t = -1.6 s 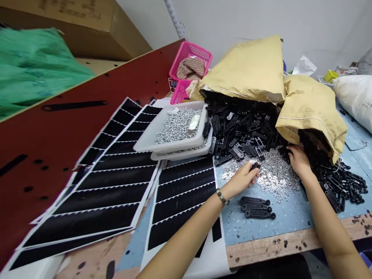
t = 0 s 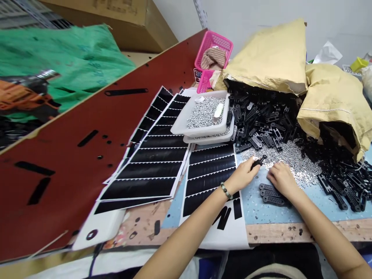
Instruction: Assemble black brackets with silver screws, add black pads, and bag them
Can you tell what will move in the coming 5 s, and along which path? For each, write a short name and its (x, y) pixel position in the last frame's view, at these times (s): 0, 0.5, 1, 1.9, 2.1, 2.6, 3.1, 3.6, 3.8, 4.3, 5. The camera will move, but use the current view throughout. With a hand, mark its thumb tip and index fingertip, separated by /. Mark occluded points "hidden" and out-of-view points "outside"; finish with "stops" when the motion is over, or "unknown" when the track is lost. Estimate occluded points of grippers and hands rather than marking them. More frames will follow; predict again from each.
black plastic bracket: (259, 162) (266, 177) (268, 180) stops
black plastic bracket: hidden hidden hidden (273, 153) (270, 155) (260, 165) (268, 171) (268, 174) (267, 173) (267, 175) (274, 181)
left hand: (260, 165)/(260, 166) (267, 178)/(269, 179) (270, 180)/(270, 182) (276, 159)/(275, 157) (277, 160)/(274, 160) (266, 169)/(261, 172) (268, 174)/(269, 176) (267, 173)/(269, 174) (266, 170)/(270, 171) (267, 173)/(271, 174) (291, 159)/(293, 154)
right hand: (269, 175)/(270, 175) (273, 178)/(271, 177) (281, 157)/(281, 151) (284, 158)/(280, 158) (280, 159)/(276, 159) (276, 168)/(273, 169) (277, 178)/(274, 176) (276, 178)/(272, 177) (275, 177)/(272, 176) (276, 180)/(272, 180) (301, 162)/(298, 162)

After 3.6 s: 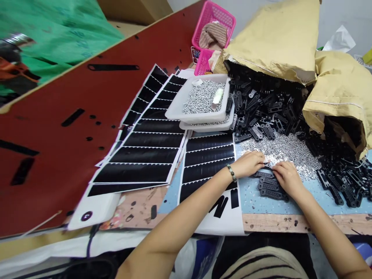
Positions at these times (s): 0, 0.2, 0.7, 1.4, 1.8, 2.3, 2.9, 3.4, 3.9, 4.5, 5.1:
black plastic bracket: (267, 167) (266, 167) (266, 169) (273, 176) stops
left hand: (265, 165)/(267, 167) (264, 162)/(268, 163) (264, 166)/(269, 167) (291, 152)/(292, 148) (297, 150)/(298, 149) (283, 145)/(286, 146) (277, 179)/(277, 183) (288, 153)/(291, 150) (285, 146)/(288, 145) (281, 194)/(280, 198) (279, 160)/(284, 161)
right hand: (274, 171)/(270, 169) (273, 170)/(269, 169) (273, 173)/(270, 172) (301, 157)/(297, 156) (307, 158)/(303, 155) (280, 172)/(277, 173) (298, 157)/(296, 152) (295, 168)/(289, 165) (281, 187)/(277, 187) (286, 157)/(284, 155) (291, 184)/(289, 184)

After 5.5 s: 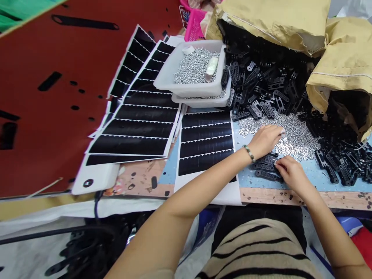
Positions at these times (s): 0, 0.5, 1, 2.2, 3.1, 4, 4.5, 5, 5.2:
green electric screwdriver: (365, 211) (365, 211) hidden outside (317, 146) (300, 147) (312, 159) (316, 164) (316, 167)
left hand: (280, 138)/(282, 138) (272, 169)/(271, 173) (272, 176)/(273, 153) stops
right hand: (277, 165)/(273, 166) (290, 184)/(282, 182) (279, 182)/(275, 182) outside (294, 143)/(300, 139) (279, 145)/(282, 143) (288, 159)/(292, 153) (290, 161)/(293, 156) (291, 167)/(294, 161)

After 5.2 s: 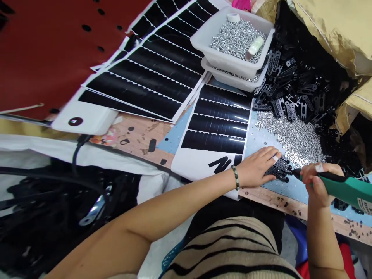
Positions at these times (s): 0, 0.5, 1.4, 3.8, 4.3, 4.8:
green electric screwdriver: (343, 188) (343, 193) (333, 202) hidden hidden hidden
sheet of black adhesive pads: (216, 132) (216, 132) (216, 132) (216, 132) (213, 154) (209, 155)
black adhesive pad: (223, 165) (223, 165) (223, 165) (223, 165) (223, 165) (220, 179)
black adhesive pad: (217, 161) (217, 161) (217, 161) (217, 161) (217, 161) (216, 171)
left hand: (276, 180)/(282, 157) (277, 180)/(283, 157) (277, 180)/(283, 158) (237, 233)/(244, 223) (214, 194)/(213, 194) (211, 188)/(204, 208)
right hand: (314, 179)/(318, 175) (312, 179)/(313, 177) (301, 190)/(304, 186) (268, 202)/(269, 189) (222, 191)/(227, 167) (209, 192)/(216, 167)

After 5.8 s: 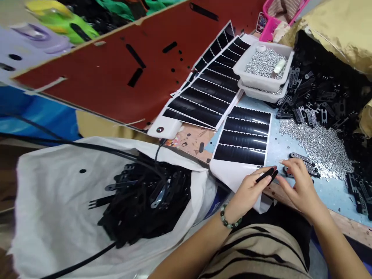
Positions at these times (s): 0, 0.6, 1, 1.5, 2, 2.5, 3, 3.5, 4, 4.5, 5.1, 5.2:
black adhesive pad: (272, 176) (293, 183) (293, 182) hidden hidden hidden hidden hidden hidden hidden hidden hidden
left hand: (273, 177)/(278, 169) (287, 186)/(296, 179) (288, 185)/(296, 180) (292, 182)/(297, 176) (289, 175)/(300, 171) (290, 185)/(298, 174) (288, 184)/(293, 175) (287, 182)/(292, 174) (291, 181)/(295, 170) (295, 170)/(291, 146) (300, 176)/(306, 167) (300, 177)/(307, 169)
right hand: (280, 177)/(278, 165) (306, 175)/(305, 176) (303, 173)/(301, 175) (302, 174)/(306, 174) (296, 179)/(298, 168) (306, 190)/(299, 185) (300, 168)/(300, 170) (300, 167)/(299, 169) (299, 169)/(305, 164) (310, 172)/(311, 166) (306, 165)/(308, 164) (307, 165)/(311, 164)

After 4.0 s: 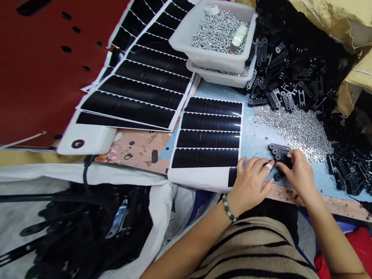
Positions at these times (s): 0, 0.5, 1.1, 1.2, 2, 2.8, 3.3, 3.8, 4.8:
black adhesive pad: (232, 177) (232, 177) (232, 177) (232, 177) (229, 179) (258, 154) hidden hidden hidden
left hand: (271, 179)/(275, 165) (275, 166)/(268, 141) (280, 171)/(287, 160) (281, 173)/(288, 162) (226, 186)/(231, 195) (260, 161)/(272, 151) (276, 167)/(279, 156) (274, 167)/(279, 156) (270, 158)/(276, 149)
right hand: (280, 163)/(286, 157) (291, 166)/(292, 159) (288, 157)/(290, 155) (288, 157)/(292, 155) (228, 187)/(226, 178) (290, 164)/(292, 166) (287, 153)/(285, 155) (285, 152)/(284, 155) (283, 144)/(282, 146)

